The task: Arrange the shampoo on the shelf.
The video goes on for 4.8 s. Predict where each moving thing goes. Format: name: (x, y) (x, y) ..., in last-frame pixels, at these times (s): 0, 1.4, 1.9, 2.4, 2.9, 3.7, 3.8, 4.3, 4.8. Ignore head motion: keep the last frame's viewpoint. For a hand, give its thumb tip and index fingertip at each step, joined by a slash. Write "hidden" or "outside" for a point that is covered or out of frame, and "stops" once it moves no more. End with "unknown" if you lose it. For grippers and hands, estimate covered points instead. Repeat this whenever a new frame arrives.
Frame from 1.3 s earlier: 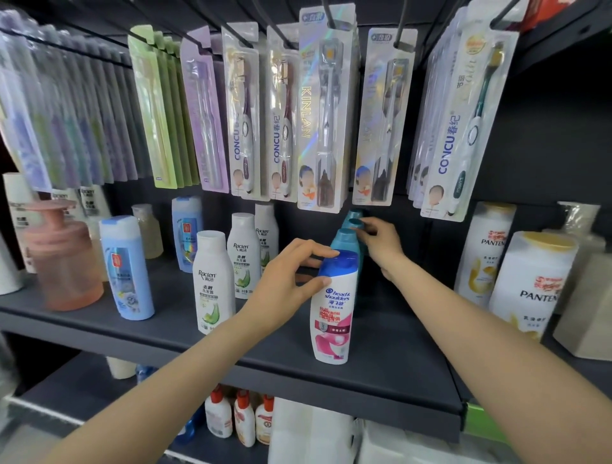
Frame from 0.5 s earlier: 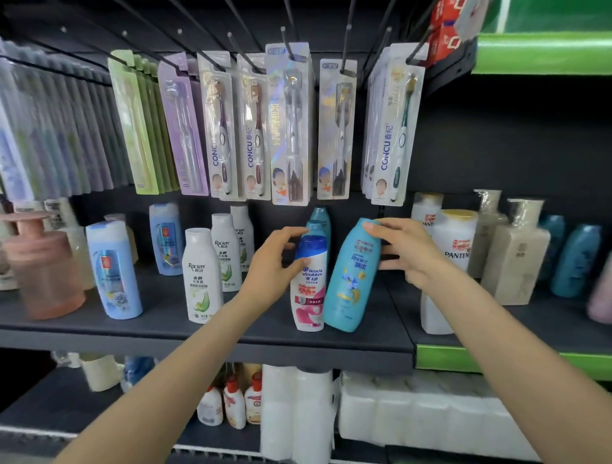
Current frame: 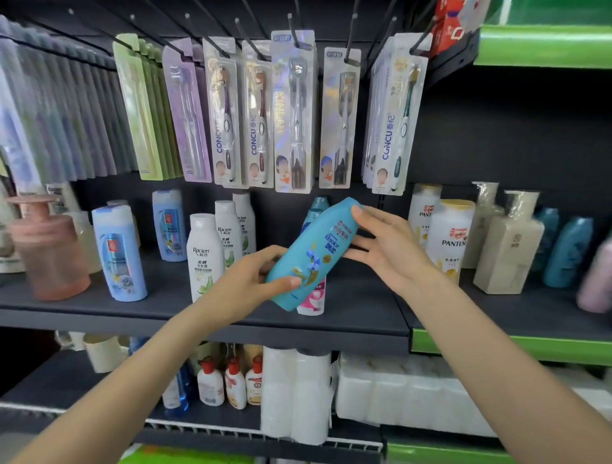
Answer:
teal shampoo bottle: (314, 255) (285, 247) (272, 242) (307, 243) (347, 237) (327, 224) (327, 224) (320, 217) (320, 217)
teal shampoo bottle: (320, 204) (320, 204) (320, 204) (320, 204) (320, 204) (320, 204) (320, 204) (328, 219) (338, 225)
left hand: (302, 280)/(304, 261) (272, 282)/(273, 234) (260, 258)/(282, 248) (280, 240)/(286, 239) (298, 212)/(302, 212) (314, 202)/(314, 212) stops
right hand: (350, 210)/(340, 210) (341, 236)/(335, 215) (313, 226)/(325, 196) (344, 214)/(353, 186) (350, 224)/(352, 200) (324, 220)/(330, 199) (326, 216)/(334, 202) (326, 205)/(326, 200) (339, 207)/(343, 205)

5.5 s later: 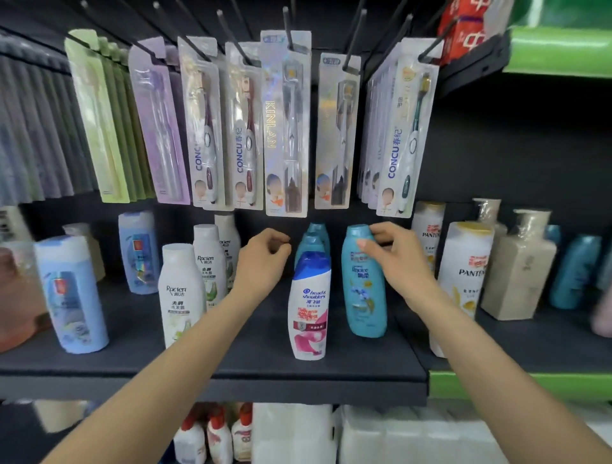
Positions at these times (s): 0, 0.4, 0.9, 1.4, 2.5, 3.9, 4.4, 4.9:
teal shampoo bottle: (363, 281) (328, 309) (298, 308) (271, 309) (346, 273) (338, 249) (333, 247) (325, 243)
left hand: (286, 244)/(291, 241) (318, 291)/(325, 291) (272, 339)/(280, 284) (236, 348)/(249, 286) (285, 258)/(298, 260) (309, 230)/(314, 239) stops
right hand: (358, 237)/(361, 230) (353, 246)/(349, 242) (333, 264)/(325, 269) (335, 290)/(321, 269) (367, 232)/(368, 214) (341, 249)/(346, 242) (332, 247)/(337, 243) (329, 251)/(329, 246)

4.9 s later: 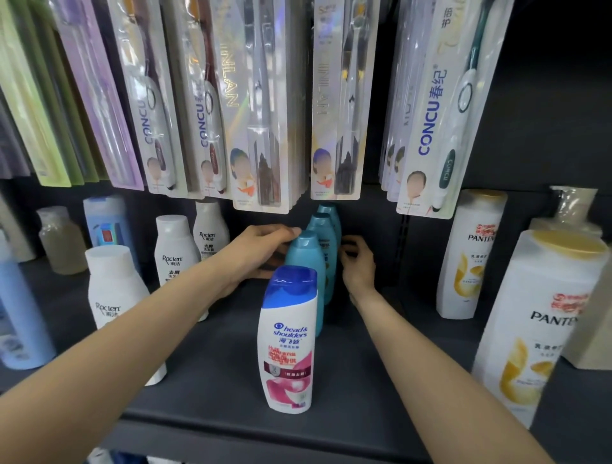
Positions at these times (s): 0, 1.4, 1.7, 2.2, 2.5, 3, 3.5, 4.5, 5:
teal shampoo bottle: (333, 239) (299, 236) stops
white Rocien shampoo bottle: (120, 308) (120, 308) (117, 322) (103, 313) (89, 328) (33, 344) (41, 335) (80, 319) (103, 326)
left hand: (301, 227)/(307, 240) (19, 288)/(35, 250) (57, 319)/(80, 261) (53, 365)/(62, 275) (8, 379)/(21, 298) outside outside (70, 346)/(77, 266) (98, 348)/(100, 273)
right hand: (339, 248)/(340, 241) (77, 300)/(103, 257) (84, 300)/(112, 242) (88, 293)/(112, 251) (86, 317)/(133, 290) (61, 319)/(111, 272) (50, 342)/(90, 278) (75, 316)/(101, 233) (104, 327)/(133, 246)

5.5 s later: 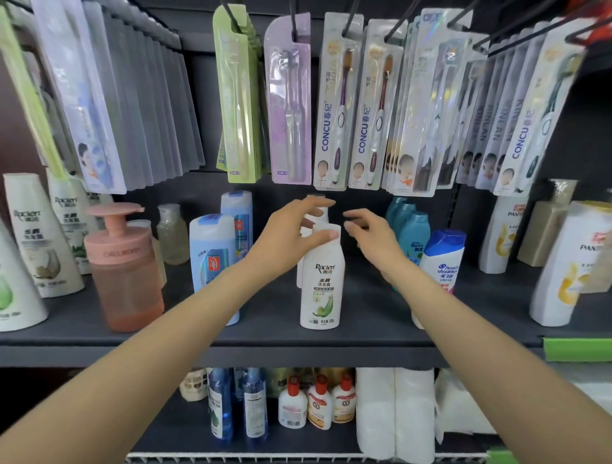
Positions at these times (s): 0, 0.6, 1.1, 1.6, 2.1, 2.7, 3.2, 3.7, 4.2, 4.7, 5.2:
white Rocien shampoo bottle: (308, 251) (334, 228) (384, 258) (331, 287) (292, 297) (292, 302) (313, 292) (387, 276) (379, 259) (348, 245) (344, 241)
left hand: (335, 229)/(334, 200) (330, 246)/(330, 227) (331, 245)/(334, 226) (326, 271)/(329, 254) (282, 312)/(289, 259) (261, 323)/(255, 270) (274, 308)/(277, 275) (324, 272)/(328, 289) (338, 243)/(337, 226) (338, 244)/(334, 226) (338, 243)/(341, 224)
right hand: (346, 221)/(341, 213) (331, 227)/(325, 212) (376, 219)/(377, 199) (371, 231)/(375, 212) (349, 252)/(352, 240) (361, 280)/(362, 254) (380, 267)/(377, 235) (398, 237)/(410, 209) (356, 236)/(362, 209) (330, 230)/(329, 208) (327, 229)/(327, 202)

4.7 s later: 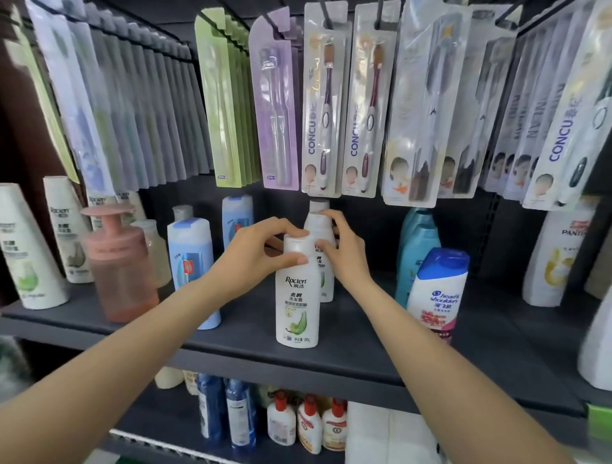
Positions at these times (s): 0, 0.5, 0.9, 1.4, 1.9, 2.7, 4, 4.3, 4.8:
white Rocien shampoo bottle: (322, 258) (320, 255) (313, 240) stops
white Rocien shampoo bottle: (318, 207) (318, 207) (318, 207) (319, 212) (339, 236) (362, 249) (298, 356) (290, 363) (275, 354)
left hand: (307, 257)/(307, 237) (307, 256)/(310, 235) (293, 222)/(300, 220) (313, 208)/(315, 210) (311, 208)/(314, 209) (287, 199)/(294, 198) (229, 341)/(234, 291) (221, 372)/(214, 329) (202, 334)/(211, 322)
right hand: (319, 240)/(319, 215) (316, 238)/(319, 209) (343, 232)/(341, 226) (325, 223)/(329, 217) (341, 224)/(346, 222) (366, 219)/(375, 207) (359, 344)/(360, 324) (354, 355)/(365, 321) (335, 374)/(347, 320)

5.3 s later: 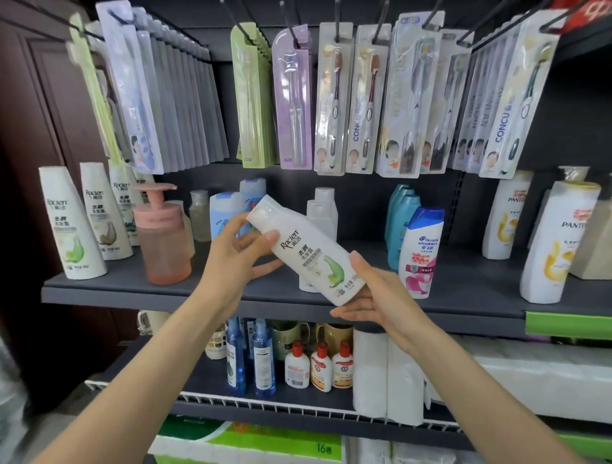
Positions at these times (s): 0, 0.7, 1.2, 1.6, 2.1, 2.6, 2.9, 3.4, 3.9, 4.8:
white Rocien shampoo bottle: (308, 252) (280, 213) (291, 217) (298, 216) (302, 214) (310, 210) (312, 210) (314, 209) (312, 201) (312, 201)
left hand: (274, 234)/(271, 221) (281, 188)/(271, 177) (292, 199)/(284, 192) (299, 203)/(293, 190) (299, 210)/(295, 193) (308, 207)/(306, 192) (301, 212)/(300, 202) (308, 210)/(307, 203) (293, 197)/(294, 196) (215, 221)/(213, 198)
right hand: (346, 257)/(333, 268) (340, 193)/(335, 181) (328, 204)/(322, 185) (327, 209)/(318, 187) (324, 208)/(318, 186) (323, 208)/(318, 187) (323, 208)/(318, 187) (323, 208)/(318, 188) (333, 194)/(320, 186) (228, 220)/(228, 187)

